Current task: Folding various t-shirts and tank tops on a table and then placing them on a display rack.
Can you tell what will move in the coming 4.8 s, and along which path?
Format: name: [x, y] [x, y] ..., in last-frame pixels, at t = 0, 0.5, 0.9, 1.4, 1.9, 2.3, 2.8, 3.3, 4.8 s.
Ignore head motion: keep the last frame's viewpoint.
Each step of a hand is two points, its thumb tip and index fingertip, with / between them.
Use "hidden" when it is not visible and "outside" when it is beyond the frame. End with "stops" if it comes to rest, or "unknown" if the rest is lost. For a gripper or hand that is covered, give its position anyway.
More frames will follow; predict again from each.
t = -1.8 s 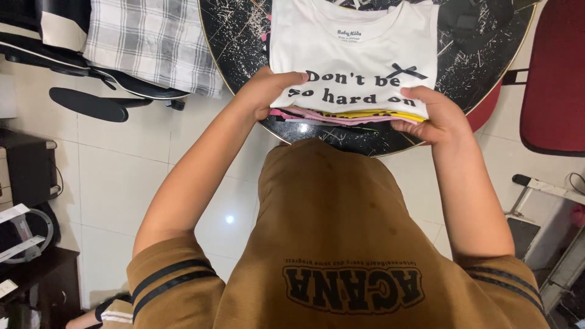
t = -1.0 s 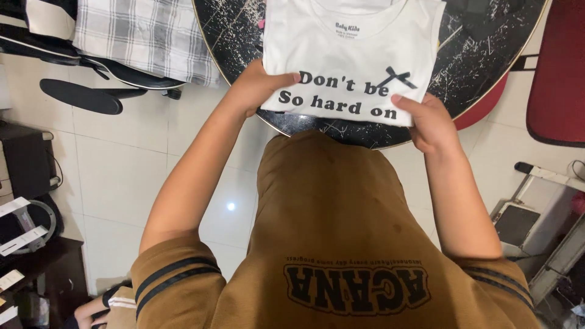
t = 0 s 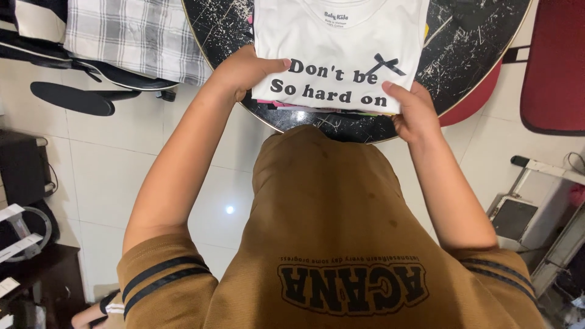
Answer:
left hand: [290, 64]/[286, 57] [291, 60]/[272, 55] [291, 59]/[270, 57] [302, 66]/[287, 53] [290, 76]/[267, 53] [287, 69]/[262, 51] [288, 70]/[264, 53] [289, 67]/[263, 53] [284, 51]/[251, 56]
right hand: [384, 86]/[382, 77] [390, 75]/[396, 69] [385, 77]/[389, 73] [372, 73]/[376, 71] [378, 90]/[380, 82] [379, 84]/[382, 79] [383, 79]/[384, 81] [379, 72]/[384, 69] [394, 28]/[387, 32]

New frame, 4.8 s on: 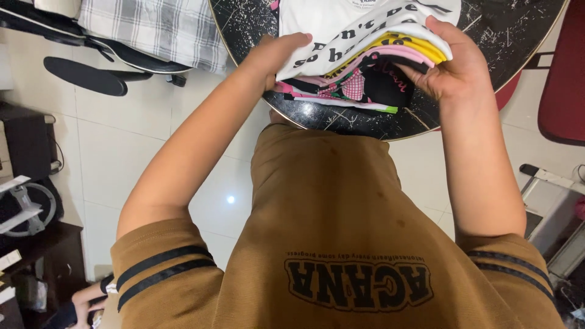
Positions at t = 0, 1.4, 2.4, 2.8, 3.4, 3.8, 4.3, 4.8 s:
stack of folded shirts topped by white "Don't be so hard on" top: [362, 35] [366, 34] [366, 41] [364, 37] [365, 40] [364, 42] [359, 45] [365, 47]
left hand: [310, 38]/[273, 42] [302, 65]/[307, 71] [306, 53]/[303, 47] [305, 53]/[296, 48] [304, 50]/[295, 49] [307, 49]/[293, 49] [317, 46]/[285, 39] [325, 33]/[295, 28]
right hand: [426, 21]/[417, 25] [423, 55]/[414, 55] [415, 66]/[408, 73] [412, 60]/[407, 69] [419, 63]/[413, 69] [423, 64]/[419, 76] [422, 64]/[422, 81] [416, 55]/[418, 58]

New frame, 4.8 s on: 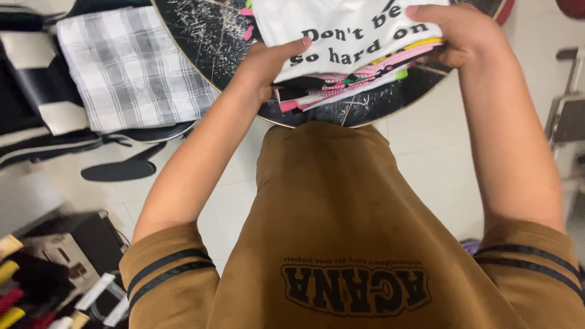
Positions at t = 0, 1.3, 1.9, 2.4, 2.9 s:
stack of folded shirts topped by white "Don't be so hard on" top: [352, 32] [334, 21] [332, 18] [338, 19] [356, 19]
left hand: [311, 41]/[277, 46] [305, 44]/[278, 56] [303, 48]/[280, 59] [316, 38]/[283, 55] [302, 22]/[302, 33]
right hand: [407, 14]/[409, 15] [407, 15]/[398, 18] [405, 15]/[402, 18] [391, 21]/[389, 26] [437, 5]/[428, 15]

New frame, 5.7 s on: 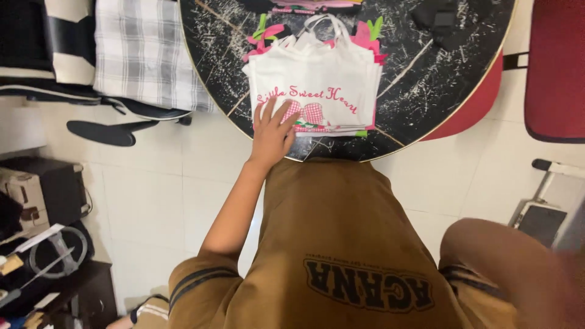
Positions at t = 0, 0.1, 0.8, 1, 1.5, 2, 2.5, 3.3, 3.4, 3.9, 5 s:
left hand: [292, 126]/[300, 114] [285, 127]/[293, 117] [279, 123]/[282, 114] [277, 123]/[279, 115] [273, 116]/[277, 112] [277, 118]/[282, 111] [282, 128]/[288, 119] [286, 118]/[286, 109] [285, 115]/[284, 108] [280, 127]/[288, 111] [283, 130]/[286, 113]
right hand: [530, 230]/[515, 219] [424, 135]/[403, 120] [350, 123]/[354, 117] [350, 125]/[353, 118] [347, 121]/[351, 116] [346, 124]/[350, 117] [352, 125]/[356, 118] [338, 124]/[341, 109] [338, 124]/[338, 107] [344, 121]/[342, 114] [337, 130]/[339, 115]

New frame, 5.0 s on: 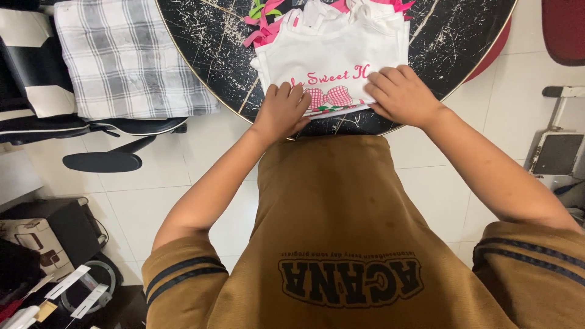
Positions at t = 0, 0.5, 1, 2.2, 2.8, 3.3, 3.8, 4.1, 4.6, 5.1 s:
stack of folded tank tops topped by white "Little Sweet Heart" top: [331, 62] [331, 56] [331, 56] [325, 5] [327, 56] [330, 47] [333, 17] [348, 26] outside outside
left hand: [305, 115]/[306, 95] [307, 106]/[306, 93] [308, 107]/[304, 95] [278, 11]/[294, 20] [303, 95]/[307, 91] [309, 81]/[308, 78] [274, 47]/[294, 38] [259, 53]/[283, 18] unknown
right hand: [366, 101]/[366, 84] [365, 95]/[365, 78] [362, 103]/[366, 78] outside [358, 94]/[358, 78] [356, 87]/[355, 67] [384, 46]/[377, 26] [443, 35]/outside outside outside

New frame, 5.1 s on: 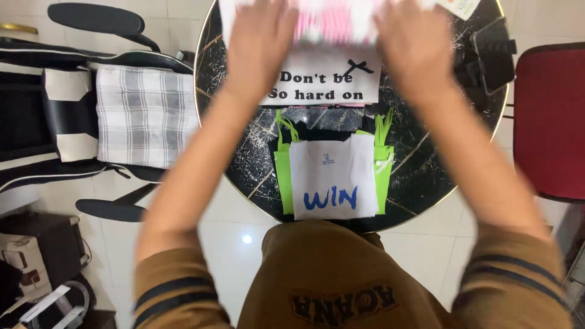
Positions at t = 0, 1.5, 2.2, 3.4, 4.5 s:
stack of folded tank tops topped by white "Little Sweet Heart" top: [329, 20] [309, 55] stops
white "WIN" shirt: [333, 178] [333, 178] [326, 167] [328, 190] [318, 249]
left hand: [272, 17]/[288, 13] [261, 119]/[264, 90] [304, 197]/[307, 190] [309, 166]/[310, 151] [279, 251]/[282, 249]
right hand: [389, 14]/[384, 20] [348, 116]/[350, 97] [350, 201]/[349, 198] [351, 172]/[353, 154] [372, 243]/[362, 240]

